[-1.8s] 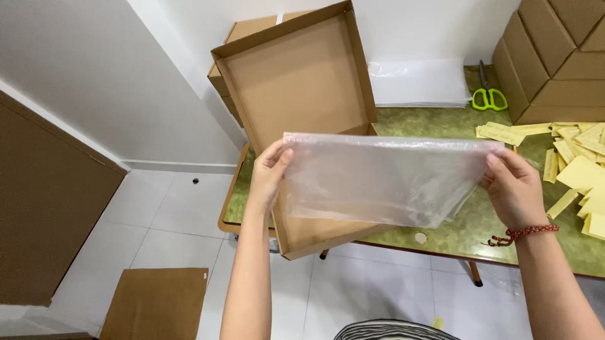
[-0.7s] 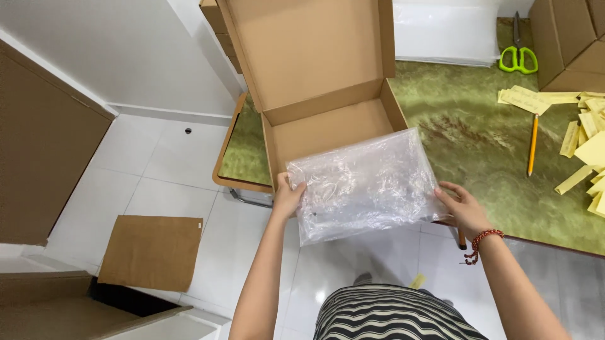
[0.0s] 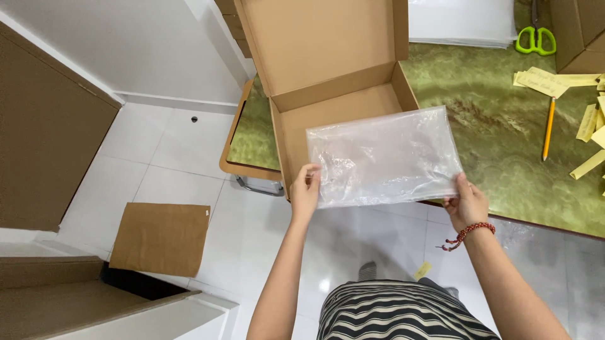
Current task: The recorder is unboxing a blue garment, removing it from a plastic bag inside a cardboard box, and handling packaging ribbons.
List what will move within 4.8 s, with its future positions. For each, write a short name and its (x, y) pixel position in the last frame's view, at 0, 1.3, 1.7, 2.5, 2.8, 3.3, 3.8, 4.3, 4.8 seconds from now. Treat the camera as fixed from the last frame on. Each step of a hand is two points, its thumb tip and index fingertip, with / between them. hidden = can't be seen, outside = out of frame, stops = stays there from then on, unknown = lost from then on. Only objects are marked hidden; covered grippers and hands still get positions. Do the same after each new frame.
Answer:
clear plastic bag: (383, 158) (566, 58) outside (462, 5) (458, 14) stops
brown cardboard mailer box: (333, 83) (333, 83) (333, 83) (333, 83) (333, 83) (333, 83) (338, 95) (335, 95) (341, 112)
left hand: (318, 175)/(320, 168) (449, 90)/(444, 77) (446, 24)/(442, 7) (430, 57)/(414, 51) (428, 90)/(424, 82) (325, 137)/(316, 127) (296, 192)/(292, 183) (282, 172)/(280, 168) (268, 164)/(269, 162)
right hand: (463, 174)/(457, 181) (570, 118)/(573, 101) (511, 51)/(510, 44) (463, 55)/(461, 62) (451, 66)/(448, 75) (408, 35)/(414, 26) (407, 45)/(407, 53) (407, 60)/(414, 68) (440, 70)/(451, 13)

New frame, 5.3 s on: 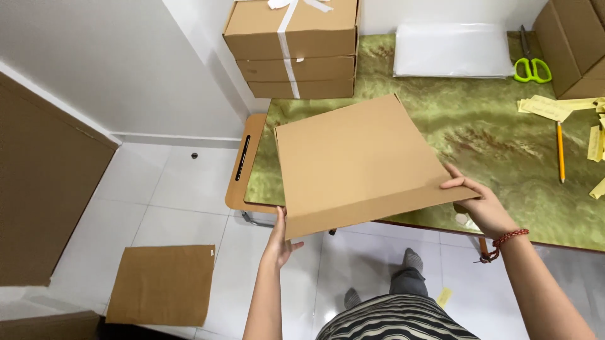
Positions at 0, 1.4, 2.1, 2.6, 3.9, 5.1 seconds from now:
brown cardboard mailer box: (364, 165) (477, 130) (500, 111) (465, 124) outside hidden
left hand: (277, 207)/(290, 205) (342, 116)/(341, 115) (361, 106)/(360, 98) (370, 133)/(345, 105) outside outside
right hand: (453, 199)/(442, 193) outside/(602, 123) outside (562, 135)/(585, 114) outside outside

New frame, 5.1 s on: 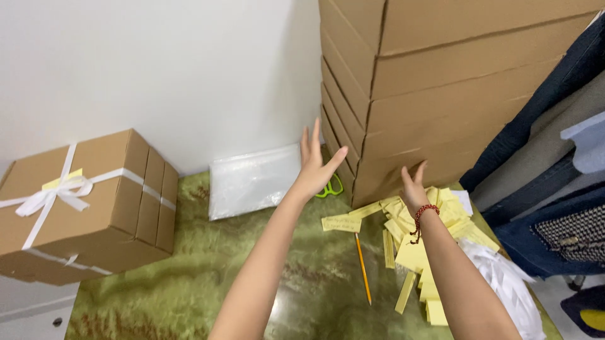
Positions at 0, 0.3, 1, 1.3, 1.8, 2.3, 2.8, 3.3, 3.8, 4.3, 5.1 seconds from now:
brown cardboard mailer box: (68, 196) (68, 196) (68, 196) (68, 196) (80, 210) (115, 220) (182, 271) (242, 295) (219, 301) stops
yellow paper note: (62, 179) (62, 179) (62, 179) (62, 179) (62, 179) (114, 203) (194, 245) (255, 271) (256, 271) (255, 272) (219, 311)
white ribbon: (57, 192) (57, 192) (57, 192) (57, 192) (57, 192) (102, 218) (173, 271) (232, 297) (219, 299) stops
left hand: (348, 148)/(316, 118) (271, 283)/(248, 264) outside/(184, 319) (199, 339)/(185, 315) (201, 338)/(187, 312) (183, 330)/(167, 313) outside/(150, 314) (185, 322)/(180, 319) (180, 322)/(167, 311) (180, 323)/(168, 312) (227, 326)/(217, 295)
right hand: (402, 164)/(425, 160) (333, 215)/(334, 217) (206, 283)/(216, 269) (180, 226)/(190, 230) (145, 208)/(180, 213) (203, 218)/(221, 221) (302, 267)/(300, 259) (348, 296)/(361, 301) (279, 261)/(286, 252) (272, 265)/(280, 260) (260, 290)/(263, 280)

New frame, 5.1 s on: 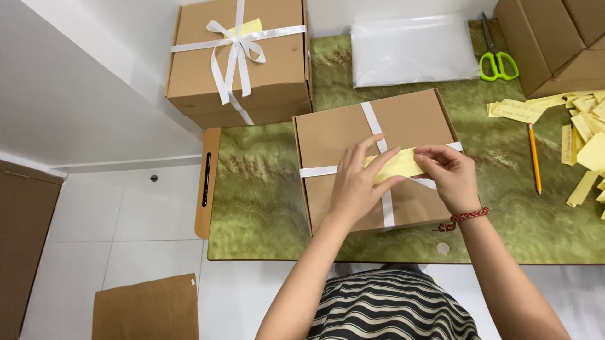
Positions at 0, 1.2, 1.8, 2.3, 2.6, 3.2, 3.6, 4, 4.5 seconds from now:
yellow paper note: (397, 164) (387, 173) (384, 176) (383, 182) (385, 186) (476, 177) (533, 195) (552, 213) (574, 199)
left hand: (404, 178)/(399, 148) (377, 178)/(378, 170) (375, 173)/(376, 166) (377, 178)/(378, 174) (380, 181)/(381, 180) (459, 173)/(454, 173) (507, 187)/(500, 188) (528, 195)/(522, 194) (488, 165)/(489, 167)
right hand: (419, 158)/(421, 150) (403, 170)/(399, 166) (399, 172)/(394, 170) (391, 180)/(385, 177) (393, 184)/(389, 182) (482, 183)/(485, 186) (546, 202)/(538, 205) (561, 233)/(558, 233) (568, 221)/(565, 227)

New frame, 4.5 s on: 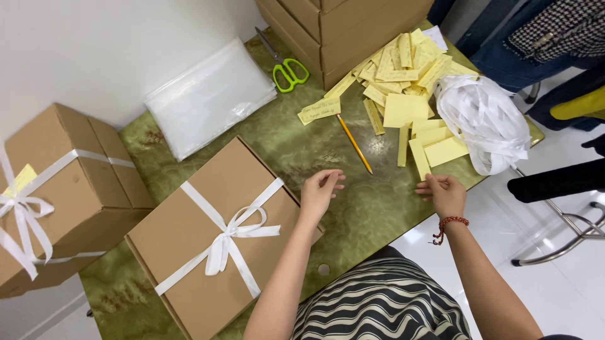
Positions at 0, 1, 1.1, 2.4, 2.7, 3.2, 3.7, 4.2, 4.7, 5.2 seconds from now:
yellow paper note: (420, 159) (406, 150) stops
white ribbon: (229, 233) (229, 233) (230, 237) (230, 242) (232, 240) (225, 250) (222, 263) (216, 268) (224, 238) (218, 239)
left hand: (334, 175)/(340, 173) (235, 241)/(236, 238) (236, 251)/(232, 248) (242, 249)/(241, 242) (250, 246)/(252, 243) (198, 262)/(203, 257) (88, 330)/(93, 323) (153, 281)/(158, 271) (189, 254)/(192, 245) (219, 213)/(222, 203)
right hand: (428, 175)/(431, 179) (305, 199)/(304, 195) (286, 213)/(287, 209) (264, 238)/(266, 234) (266, 236)/(268, 232) (273, 231)/(274, 227) (278, 226)/(280, 221) (337, 156)/(341, 153) (262, 249)/(270, 231) (277, 230)/(280, 215)

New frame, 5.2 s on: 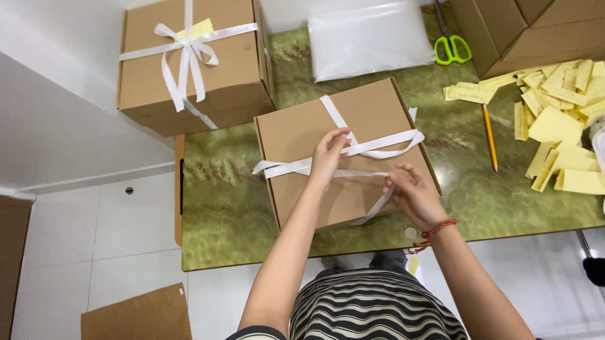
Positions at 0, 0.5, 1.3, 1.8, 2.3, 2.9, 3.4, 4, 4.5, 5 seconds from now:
brown cardboard mailer box: (344, 154) (344, 154) (344, 154) (344, 154) (342, 153) (356, 146) (374, 152) (367, 179) (391, 181) (418, 127)
white ribbon: (354, 151) (355, 148) (355, 151) (356, 147) (340, 153) (349, 136) (362, 130) (313, 135) (244, 162) (299, 194)
left hand: (343, 136)/(346, 130) (346, 131)/(347, 122) (346, 139)/(330, 118) (277, 45)/(269, 38) (261, 156)/(246, 152) (288, 169)/(267, 172) (303, 160)/(281, 144) (318, 132)/(313, 132) (198, 162)/(190, 155) (299, 173)/(281, 167)
right hand: (393, 174)/(399, 163) (527, 143)/(545, 123) (393, 156)/(403, 133) (396, 157)/(410, 134) (407, 163)/(423, 144) (428, 160)/(436, 166) (415, 164)/(424, 166) (427, 169)/(432, 150) (467, 164)/(457, 162) (465, 150)/(460, 148)

